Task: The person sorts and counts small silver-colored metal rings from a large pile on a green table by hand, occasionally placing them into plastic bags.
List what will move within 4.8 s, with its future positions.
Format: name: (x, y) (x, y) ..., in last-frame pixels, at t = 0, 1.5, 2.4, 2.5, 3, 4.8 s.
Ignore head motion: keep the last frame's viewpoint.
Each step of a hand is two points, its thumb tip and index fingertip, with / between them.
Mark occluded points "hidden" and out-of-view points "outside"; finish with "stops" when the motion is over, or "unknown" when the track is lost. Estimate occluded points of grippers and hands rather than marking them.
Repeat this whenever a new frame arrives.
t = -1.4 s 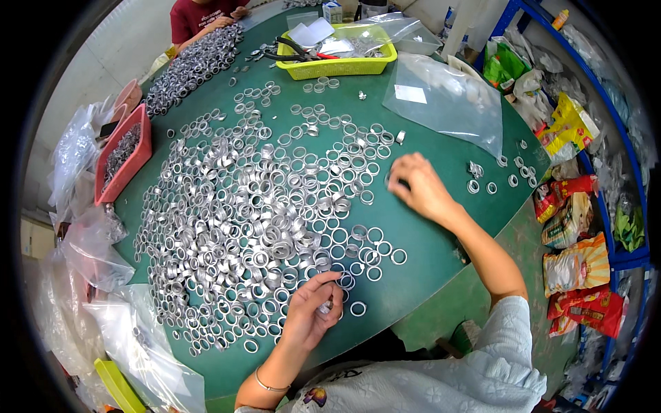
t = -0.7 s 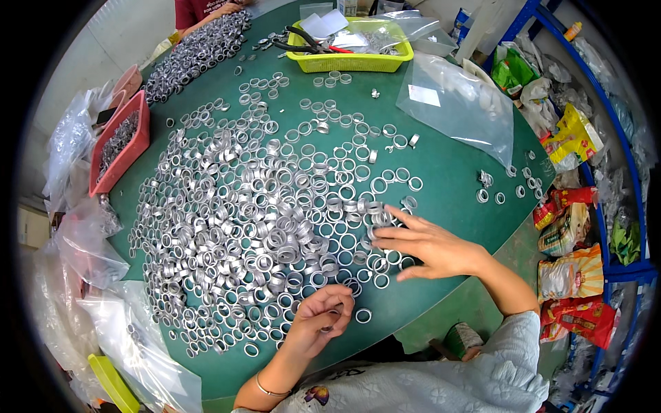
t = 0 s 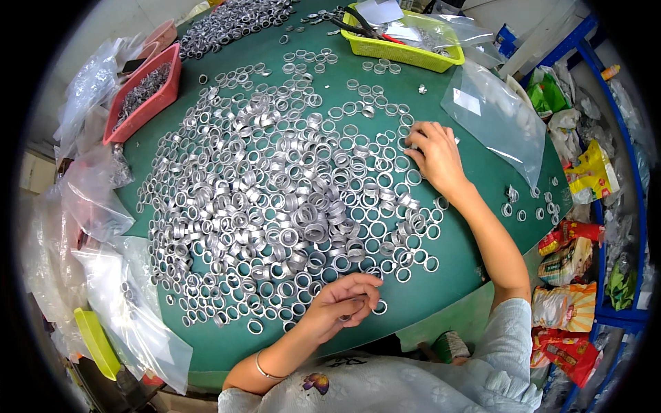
handful of silver rings: (346, 313) (343, 312) (356, 307) (355, 307) (358, 329) hidden
left hand: (362, 308)/(380, 282) (343, 281)/(370, 277) (378, 313)/(389, 316) (378, 313)/(390, 317) (379, 312)/(393, 319) (239, 350)/(235, 343)
right hand: (411, 153)/(409, 144) (358, 225)/(346, 204) (332, 255)/(310, 237) (352, 246)/(337, 227) (308, 220)/(286, 193) (254, 276)/(227, 250)

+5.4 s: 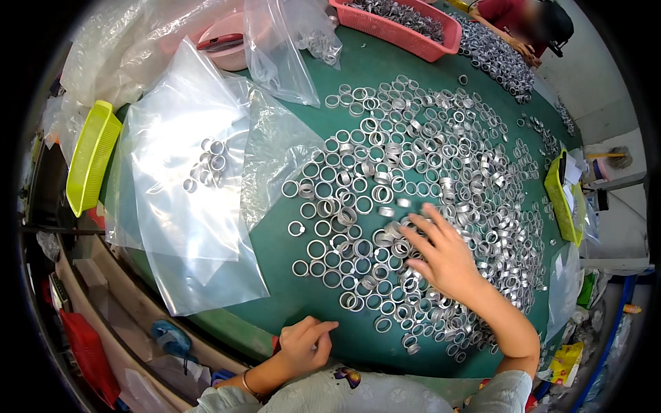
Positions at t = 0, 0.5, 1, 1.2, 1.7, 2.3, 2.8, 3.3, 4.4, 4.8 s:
handful of silver rings: hidden hidden hidden (314, 340) (310, 332) (295, 323) (238, 348) (177, 377) hidden hidden
left hand: (321, 329)/(333, 324) (323, 329)/(336, 323) (323, 326)/(333, 319) (322, 322)/(332, 317) (318, 317)/(327, 312) (295, 300)/(303, 293) (223, 338)/(227, 331) (164, 377)/(163, 375) unknown
right hand: (409, 264)/(401, 231) (444, 283)/(451, 254) (432, 263)/(435, 232) (459, 243)/(463, 216) (485, 303)/(492, 290) (478, 336)/(481, 329) (413, 347)/(410, 344) (350, 343)/(345, 332) (300, 336)/(302, 325) (327, 348)/(323, 344)

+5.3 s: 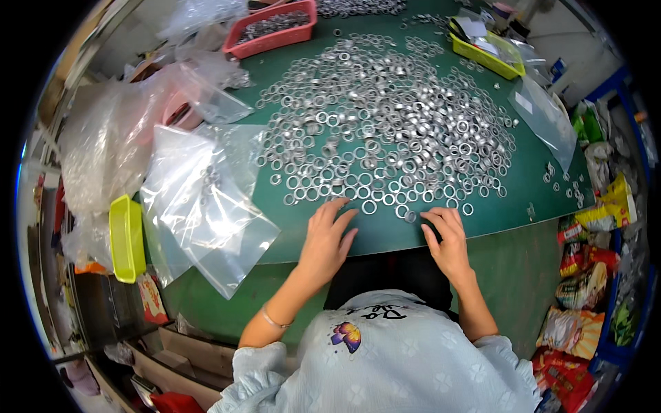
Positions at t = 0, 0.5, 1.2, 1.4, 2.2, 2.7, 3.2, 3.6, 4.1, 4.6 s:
silver metal ring: hidden (343, 198) (413, 231) (407, 231) (402, 234) (406, 238) (396, 237) (367, 224) (359, 219) (359, 219)
silver metal ring: hidden (418, 176) (417, 231) (415, 232) (407, 235) (417, 220) (425, 207) hidden hidden hidden
silver metal ring: (402, 212) (402, 212) (402, 212) (402, 212) (402, 212) (402, 212) (402, 212) (404, 210) (399, 242) (378, 248)
left hand: (351, 234)/(354, 213) (357, 213)/(356, 196) (416, 248)/(411, 219) (404, 240)/(408, 229) (387, 228)/(408, 235) (392, 235)/(409, 238) (394, 246)/(393, 229) (369, 235)/(369, 216) (403, 251)/(404, 227) (391, 254)/(389, 239)
right hand: (425, 228)/(424, 216) (412, 188)/(415, 181) (421, 239)/(414, 234) (427, 231)/(423, 224) (402, 249)/(398, 224) (413, 242)/(408, 224) (421, 216)/(424, 201) (405, 220)/(408, 201) (409, 234)/(408, 229) (411, 215)/(410, 201)

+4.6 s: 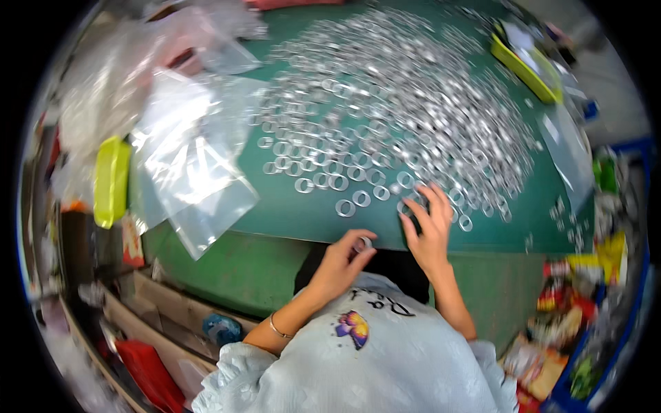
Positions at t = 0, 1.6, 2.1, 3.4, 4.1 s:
right hand: (406, 218)/(409, 203) (330, 271)/(326, 267) (414, 228)/(449, 207) (422, 207)/(448, 176) (490, 177)/(495, 169)

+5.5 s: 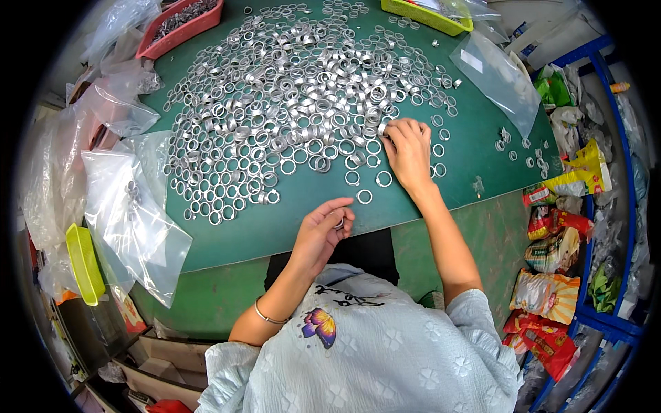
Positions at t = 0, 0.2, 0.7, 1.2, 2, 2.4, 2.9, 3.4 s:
silver metal ring: (339, 222) (342, 220) (342, 220) (356, 186) (329, 210) (324, 193) (360, 226) (357, 239)
silver metal ring: hidden (398, 135) (386, 145) (363, 195) (349, 202) (446, 134) (439, 120) (439, 120)
left hand: (342, 212)/(351, 201) (343, 210)/(353, 199) (343, 210)/(352, 198) (353, 196)/(362, 180) (346, 205)/(346, 194) (327, 196)/(325, 181) (359, 206)/(378, 211) (374, 222)/(385, 213)
right hand: (385, 141)/(386, 131) (391, 137)/(393, 127) (384, 152)/(388, 141) (366, 199)/(359, 184) (352, 215)/(353, 203) (449, 143)/(453, 133) (413, 179)/(417, 170) (419, 163)/(415, 164)

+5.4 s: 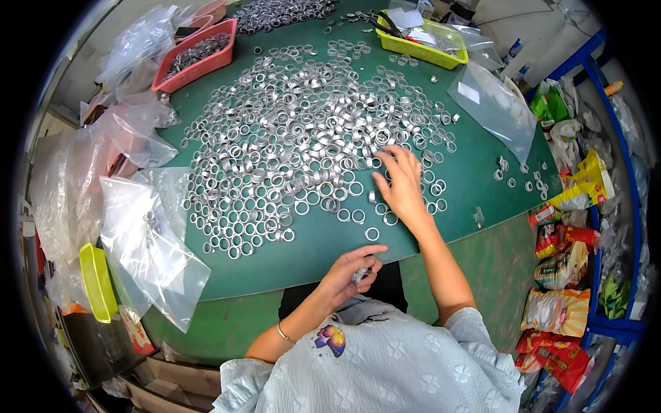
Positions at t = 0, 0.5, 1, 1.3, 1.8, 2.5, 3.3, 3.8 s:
silver metal ring: (360, 275) (365, 249) hidden hidden hidden hidden hidden hidden
wide silver metal ring: hidden (312, 5) (312, 5) (312, 5) (312, 5) (256, 40) (195, 90) (202, 90)
left hand: (373, 260)/(385, 250) (379, 235)/(394, 229) (382, 226)/(393, 224) (386, 230)/(396, 227) (389, 231)/(398, 231) (391, 230)/(400, 228) (393, 229)/(395, 238) (390, 230)/(391, 239)
right hand: (378, 177)/(379, 155) (356, 172)/(354, 160) (358, 161)/(362, 157) (348, 108)/(351, 103) (319, 35)/(330, 14) (268, 55)/(281, 41) (237, 129)/(234, 92) (242, 133)/(239, 95)

